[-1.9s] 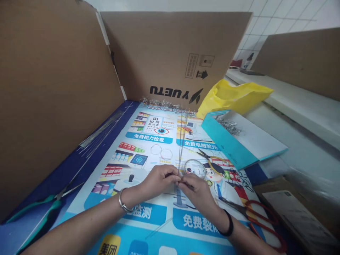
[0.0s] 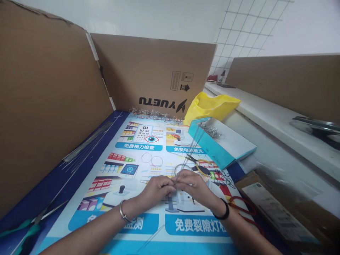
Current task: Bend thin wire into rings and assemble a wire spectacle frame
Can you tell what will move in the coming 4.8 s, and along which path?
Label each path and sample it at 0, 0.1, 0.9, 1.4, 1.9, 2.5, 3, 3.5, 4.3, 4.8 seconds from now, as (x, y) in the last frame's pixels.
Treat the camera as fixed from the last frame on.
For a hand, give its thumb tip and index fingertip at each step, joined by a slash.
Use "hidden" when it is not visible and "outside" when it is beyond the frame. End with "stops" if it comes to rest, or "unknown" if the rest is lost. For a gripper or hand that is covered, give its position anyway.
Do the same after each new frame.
red-handled scissors: (236, 208) (236, 208) (236, 208) (236, 208) (236, 208) (231, 207) (229, 209) (215, 204) (179, 194) (176, 191)
bunch of thin wires: (185, 163) (187, 163) (183, 169) (183, 168) (185, 168) (184, 172) (179, 169) (174, 164) (178, 170) (178, 168)
left hand: (173, 188)/(173, 196) (173, 189)/(173, 196) (172, 188)/(171, 195) (170, 190)/(168, 194) (177, 186)/(175, 194) (175, 184)/(176, 189) (169, 179)/(168, 183) (167, 175)/(164, 182) (170, 182)/(166, 189) (169, 181)/(166, 188)
right hand: (176, 185)/(172, 189) (177, 185)/(171, 188) (174, 184)/(170, 186) (173, 185)/(171, 189) (176, 183)/(173, 186) (241, 212)/(234, 201) (236, 216)/(227, 202) unknown

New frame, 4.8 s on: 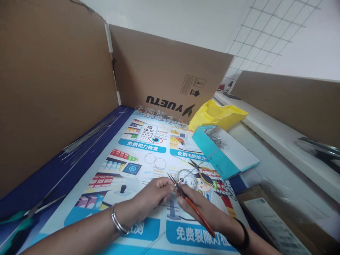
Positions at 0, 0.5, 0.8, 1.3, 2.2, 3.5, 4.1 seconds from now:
red-handled scissors: (188, 200) (185, 196) (180, 192) (180, 191) hidden (219, 213) (219, 213)
bunch of thin wires: (187, 175) (182, 173) (178, 172) (165, 180) (155, 167) (163, 182) (161, 176)
left hand: (176, 187)/(172, 194) (174, 184)/(170, 190) (168, 186)/(167, 188) (170, 182)/(167, 186) (152, 169)/(149, 175) (159, 189)/(158, 196) (156, 183)/(153, 189)

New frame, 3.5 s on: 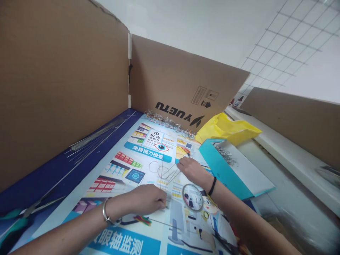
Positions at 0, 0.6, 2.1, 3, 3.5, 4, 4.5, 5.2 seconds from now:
bunch of thin wires: (167, 196) (166, 189) (161, 170) (144, 156) (142, 171) (145, 171) (126, 145) (128, 144)
cut lengths of thin wire: (171, 174) (171, 177) (169, 160) (162, 157) (177, 155) (190, 156) (179, 155) (162, 152)
left hand: (163, 205)/(162, 212) (161, 197)/(157, 204) (161, 169)/(159, 175) (146, 152)/(145, 158) (150, 155)/(148, 160) (151, 156)/(150, 160) (130, 136)/(128, 140) (130, 137)/(130, 143)
right hand: (181, 168)/(180, 169) (177, 169)/(179, 172) (166, 156)/(168, 164) (161, 158)/(164, 155) (176, 157)/(176, 155) (191, 160)/(191, 159) (181, 156)/(178, 159) (165, 157)/(165, 158)

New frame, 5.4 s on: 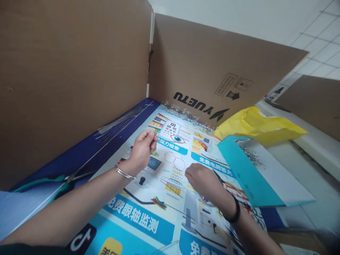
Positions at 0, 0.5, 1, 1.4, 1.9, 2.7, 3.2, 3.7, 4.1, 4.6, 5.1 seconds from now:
bunch of thin wires: (154, 137) (164, 151) (174, 165) (175, 168) (174, 171) (174, 171) (174, 167) (172, 165) (162, 148) (164, 152) (164, 152)
cut lengths of thin wire: (185, 174) (185, 181) (183, 181) (178, 178) (175, 180) (175, 181) (176, 180) (180, 180) (177, 185) (176, 187) (174, 185)
left hand: (157, 131)/(155, 136) (167, 145)/(166, 150) (177, 158)/(177, 163) (180, 161)/(178, 167) (180, 161)/(177, 168) (180, 163)/(177, 169) (180, 163)/(178, 169) (176, 158)/(174, 164) (164, 143)/(163, 148) (166, 145)/(164, 151) (167, 147)/(165, 152)
right hand: (188, 171)/(190, 177) (191, 187)/(187, 189) (188, 186)/(185, 188) (181, 185)/(178, 187) (177, 185)/(175, 187) (177, 189)/(173, 191) (177, 188)/(173, 190) (184, 187)/(181, 190) (187, 190)/(184, 194) (185, 192)/(187, 198) (182, 193)/(183, 199)

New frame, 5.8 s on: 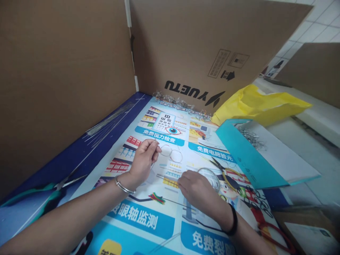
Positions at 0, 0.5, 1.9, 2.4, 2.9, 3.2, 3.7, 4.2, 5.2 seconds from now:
bunch of thin wires: (157, 148) (158, 149) (161, 151) (162, 152) (162, 152) (163, 153) (168, 156) (168, 154) (163, 151)
left hand: (159, 141)/(159, 147) (160, 143)/(160, 149) (164, 147)/(164, 155) (165, 148)/(165, 157) (165, 149)/(166, 158) (166, 150)/(168, 155) (168, 153)/(170, 153) (168, 153)/(170, 152) (165, 151)/(165, 151)
right hand: (181, 183)/(183, 189) (211, 164)/(212, 170) (197, 162)/(196, 163) (195, 163)/(193, 162) (193, 159)/(191, 163) (193, 159)/(191, 161) (171, 163)/(167, 165) (170, 161)/(165, 166) (219, 145)/(218, 148)

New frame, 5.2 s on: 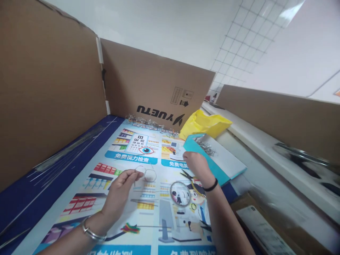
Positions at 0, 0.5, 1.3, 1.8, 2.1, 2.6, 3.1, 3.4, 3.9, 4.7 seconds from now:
bunch of thin wires: (135, 174) (136, 173) (137, 174) (136, 175) (137, 175) (136, 174) (138, 175) (138, 176) (134, 180) (107, 169)
left hand: (138, 173)/(138, 173) (137, 172)/(136, 172) (139, 173)/(140, 177) (138, 173)/(140, 177) (139, 173)/(139, 177) (138, 173)/(140, 177) (140, 174)/(140, 179) (140, 176)/(141, 181) (134, 178)/(136, 181) (108, 168)/(110, 171)
right hand: (184, 159)/(184, 161) (186, 164)/(187, 160) (177, 157)/(178, 154) (181, 155)/(183, 151) (179, 160)/(180, 157) (162, 164)/(163, 158) unknown

